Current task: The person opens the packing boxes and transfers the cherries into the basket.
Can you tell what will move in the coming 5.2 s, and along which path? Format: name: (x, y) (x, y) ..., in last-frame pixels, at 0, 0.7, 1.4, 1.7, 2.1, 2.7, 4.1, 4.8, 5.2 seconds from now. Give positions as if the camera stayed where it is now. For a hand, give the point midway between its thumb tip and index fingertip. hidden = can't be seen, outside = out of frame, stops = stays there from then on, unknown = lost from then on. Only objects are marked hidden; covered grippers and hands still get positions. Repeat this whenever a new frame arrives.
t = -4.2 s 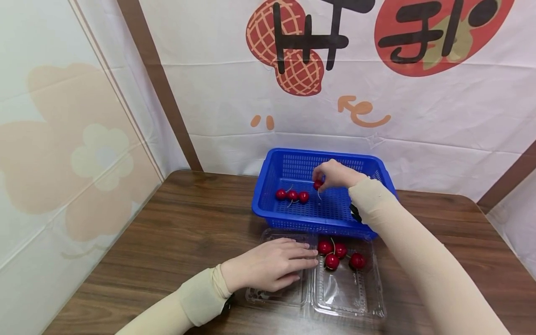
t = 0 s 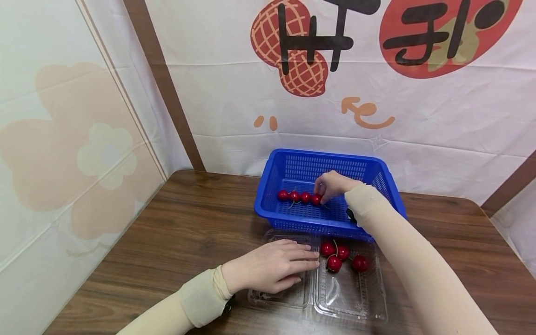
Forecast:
right hand: (307, 198) (310, 195) (322, 184) (326, 181) (331, 183) (335, 190) (353, 233) (350, 252) (347, 264)

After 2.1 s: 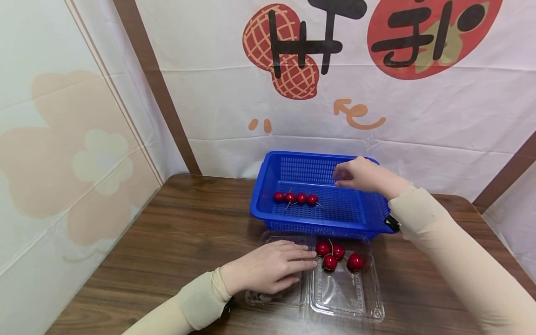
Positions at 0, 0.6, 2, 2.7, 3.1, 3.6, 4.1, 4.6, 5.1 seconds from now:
right hand: (324, 183) (327, 190) (345, 232) (343, 251) (341, 262) stops

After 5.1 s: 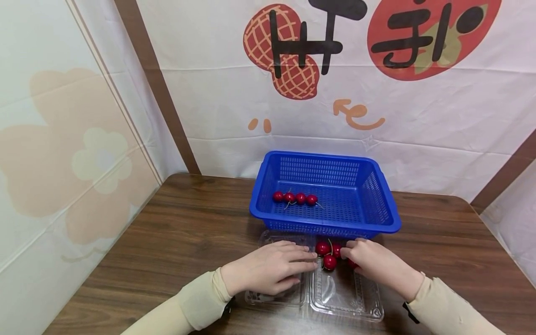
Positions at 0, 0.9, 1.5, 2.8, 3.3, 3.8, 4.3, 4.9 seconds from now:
red cherry: (353, 263) (352, 262) (355, 259) (354, 246) (351, 246) (348, 236) (347, 217) (342, 202)
right hand: (341, 264) (340, 265) (341, 264) (339, 248) (336, 249) (329, 239) (331, 222) (325, 209)

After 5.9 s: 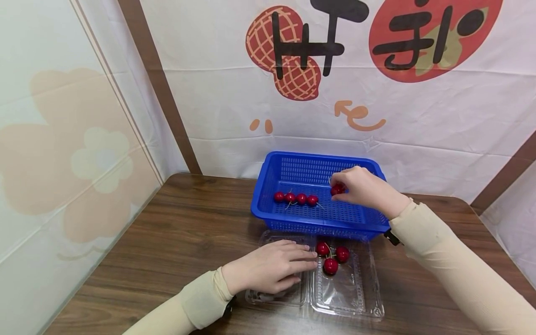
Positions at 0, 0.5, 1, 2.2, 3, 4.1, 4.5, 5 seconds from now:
red cherry: (338, 190) (334, 184) (332, 180) (328, 182) (325, 189) (326, 199) stops
right hand: (321, 196) (317, 191) (315, 186) (313, 188) (311, 193) (312, 200) stops

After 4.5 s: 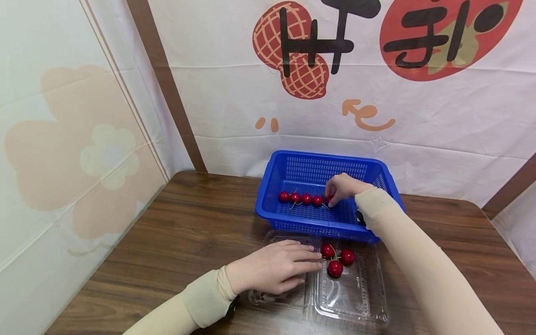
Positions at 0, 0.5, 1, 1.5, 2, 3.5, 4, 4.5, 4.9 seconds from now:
right hand: (317, 201) (320, 200) (320, 200) (320, 200) (320, 199) (331, 184) (338, 188) (339, 200) (337, 218)

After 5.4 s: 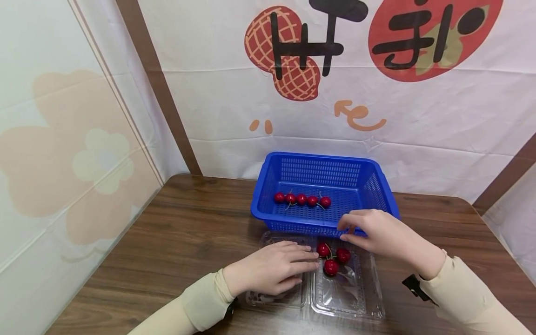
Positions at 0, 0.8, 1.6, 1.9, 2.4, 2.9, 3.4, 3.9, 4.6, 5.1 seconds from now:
red cherry: (331, 268) (331, 268) (330, 268) (330, 269) (331, 270) (331, 269) (334, 266) (340, 258) (348, 239) (351, 224)
right hand: (329, 236) (326, 261) (320, 268) (318, 270) (317, 272) (317, 272) (320, 268) (325, 261) (333, 242) (337, 227)

